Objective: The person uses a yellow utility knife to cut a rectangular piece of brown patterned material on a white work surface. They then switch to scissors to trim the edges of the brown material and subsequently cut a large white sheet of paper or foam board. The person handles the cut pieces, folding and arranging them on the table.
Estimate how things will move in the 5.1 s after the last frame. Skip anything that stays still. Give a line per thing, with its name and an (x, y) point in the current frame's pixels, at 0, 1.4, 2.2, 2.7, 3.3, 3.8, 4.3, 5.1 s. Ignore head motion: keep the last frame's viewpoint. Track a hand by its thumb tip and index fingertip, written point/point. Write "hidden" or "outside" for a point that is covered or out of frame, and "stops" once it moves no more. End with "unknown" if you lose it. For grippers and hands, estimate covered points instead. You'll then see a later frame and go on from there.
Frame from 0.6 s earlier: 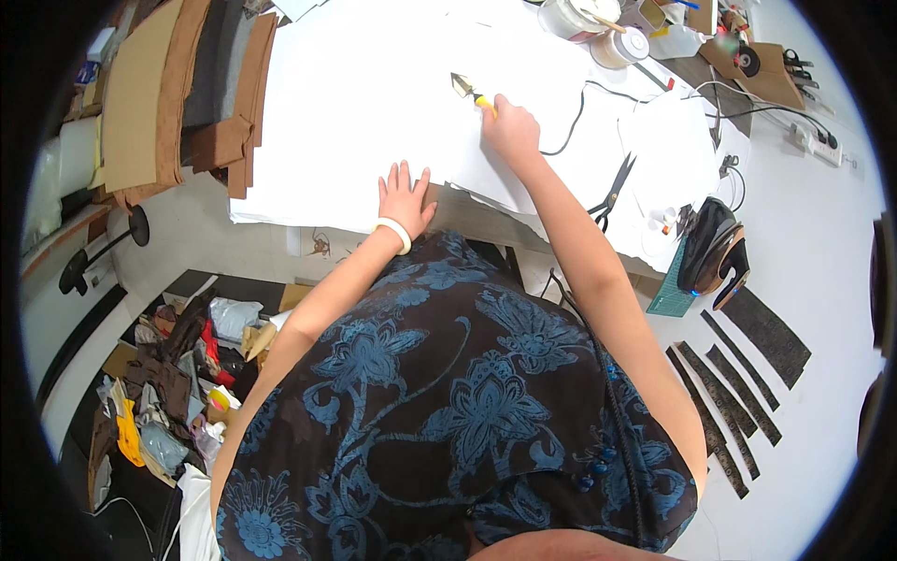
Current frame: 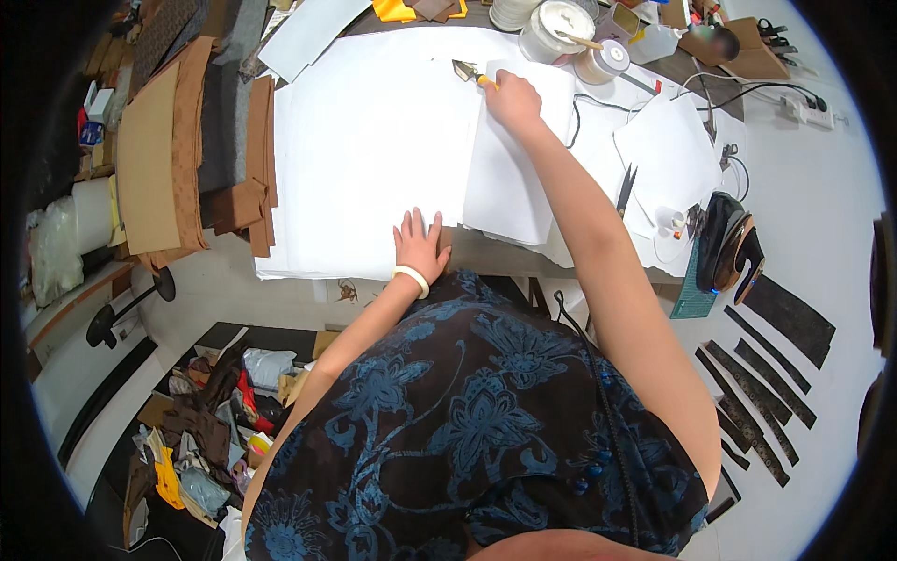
yellow-handled cutting tool: (476, 77) (640, 32) hidden hidden hidden hidden hidden hidden
large white paper sheet: (516, 154) (516, 154) (497, 173) (525, 168) stops
small white paper strip: hidden hidden hidden hidden (631, 220) (596, 226) (508, 243) (445, 206)
left hand: (446, 250)/(437, 214) (464, 209)/(448, 199) (392, 248)/(381, 221) (415, 207)/(398, 177) (397, 195)/(380, 169) (557, 217)/(564, 219) (495, 243)/(495, 212) (426, 225)/(422, 229)
right hand: (486, 87)/(496, 90) (637, 45)/(651, 37) (512, 188)/(560, 165) (552, 182)/(595, 146) (623, 214)/(633, 210) (618, 224)/(626, 201) (515, 260)/(517, 252) (454, 193)/(455, 168)

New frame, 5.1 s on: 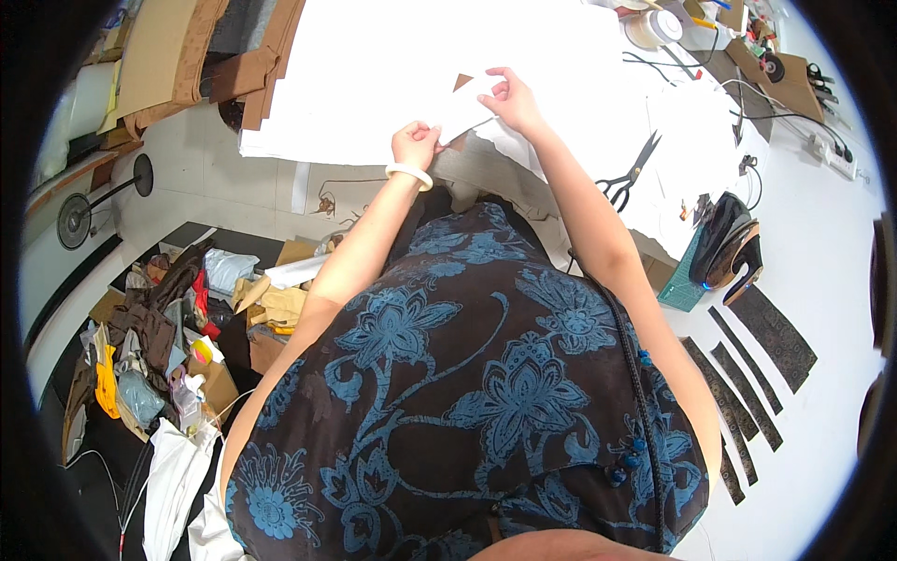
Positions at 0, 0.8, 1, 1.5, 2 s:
left hand: (438, 128)/(433, 130) (457, 71)/(466, 65) (467, 74)/(472, 67) stops
right hand: (479, 100)/(486, 78) (454, 128)/(448, 139) stops

